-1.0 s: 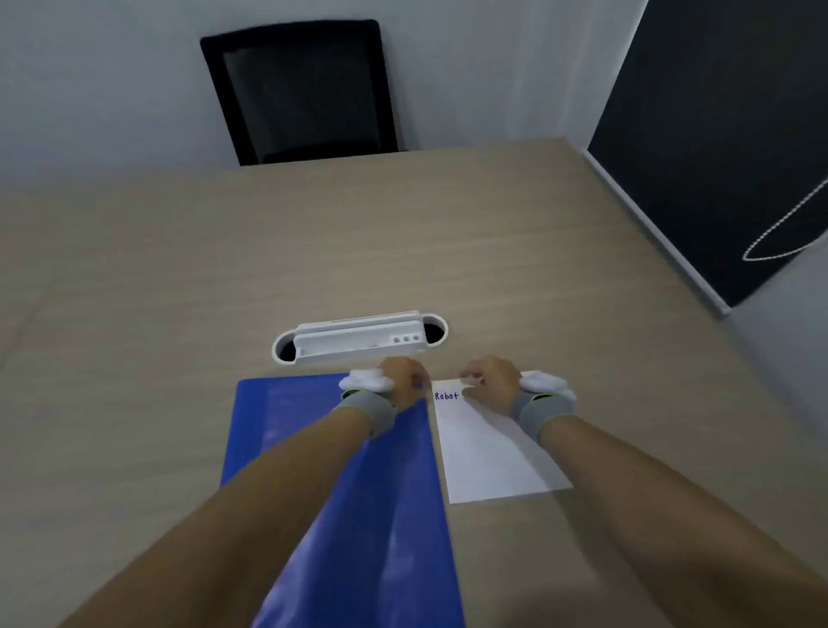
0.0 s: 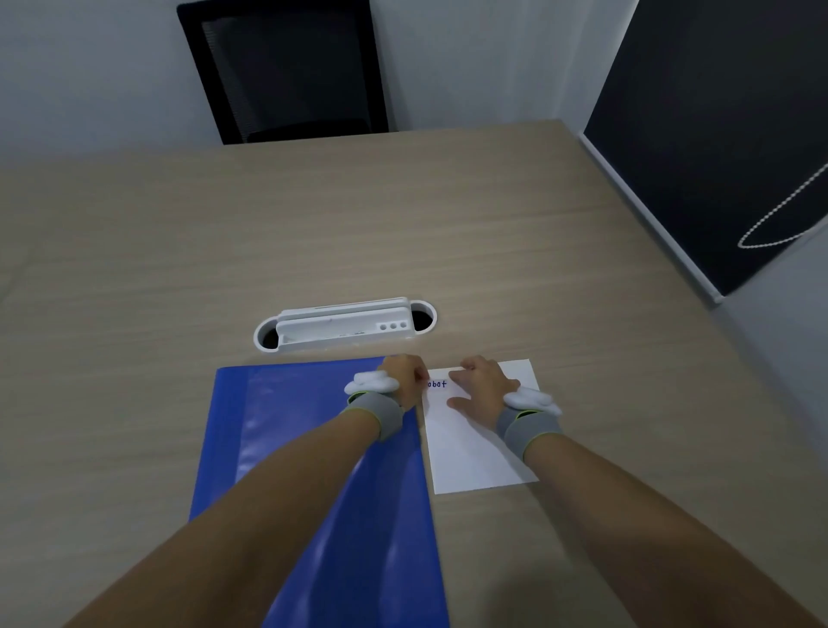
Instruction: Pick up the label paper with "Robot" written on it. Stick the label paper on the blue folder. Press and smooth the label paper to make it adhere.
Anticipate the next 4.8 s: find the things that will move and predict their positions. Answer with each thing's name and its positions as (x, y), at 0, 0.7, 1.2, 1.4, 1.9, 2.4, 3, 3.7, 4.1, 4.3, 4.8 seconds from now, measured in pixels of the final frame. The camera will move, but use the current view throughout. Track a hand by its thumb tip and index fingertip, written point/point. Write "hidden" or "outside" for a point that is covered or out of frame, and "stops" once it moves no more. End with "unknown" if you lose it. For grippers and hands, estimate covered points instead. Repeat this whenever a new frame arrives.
small white "Robot" label: (435, 383) (385, 385) (341, 396) (329, 396) (272, 389) (261, 391) stops
left hand: (423, 379)/(424, 380) (370, 382)/(373, 384) (321, 393)/(314, 383) (284, 396)/(265, 371) (261, 414)/(237, 371) (250, 421)/(235, 375) (253, 422)/(244, 374) (259, 420)/(254, 378) (258, 420)/(251, 377) (255, 416)/(254, 375) (286, 424)/(277, 382)
right hand: (448, 396)/(452, 379) (401, 386)/(405, 374) (356, 396)/(351, 400) (345, 395)/(339, 400) (279, 386)/(280, 390) (265, 385)/(274, 388) (263, 383)/(274, 387) (278, 378)/(295, 380) (283, 394)/(291, 387) (297, 402)/(312, 380) (304, 418)/(319, 377)

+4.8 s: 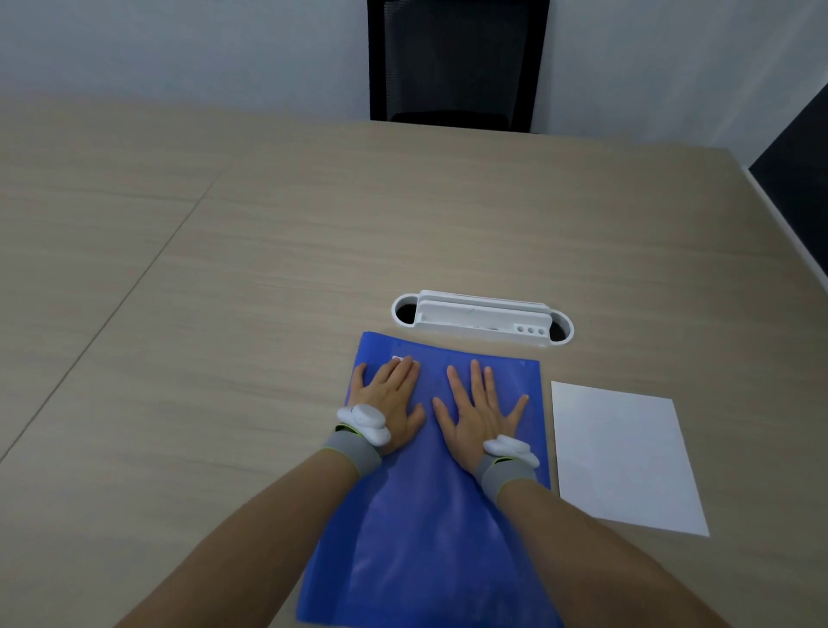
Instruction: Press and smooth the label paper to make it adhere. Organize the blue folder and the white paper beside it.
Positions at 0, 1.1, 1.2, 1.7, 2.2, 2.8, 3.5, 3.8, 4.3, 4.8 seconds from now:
left hand: (423, 400)/(416, 358) (410, 410)/(382, 393) (412, 412)/(389, 398) (411, 417)/(400, 399) (424, 401)/(415, 354) (413, 405)/(383, 383) (420, 398)/(416, 352) (418, 398)/(415, 361) (431, 458)/(404, 380) (433, 526)/(415, 410)
right hand: (438, 399)/(453, 363) (439, 399)/(454, 364) (439, 399)/(454, 364) (438, 399)/(453, 363) (439, 399)/(455, 364) (438, 399)/(453, 364) (440, 400)/(454, 364) (442, 400)/(453, 366) (526, 429)/(520, 402) (572, 478)/(569, 443)

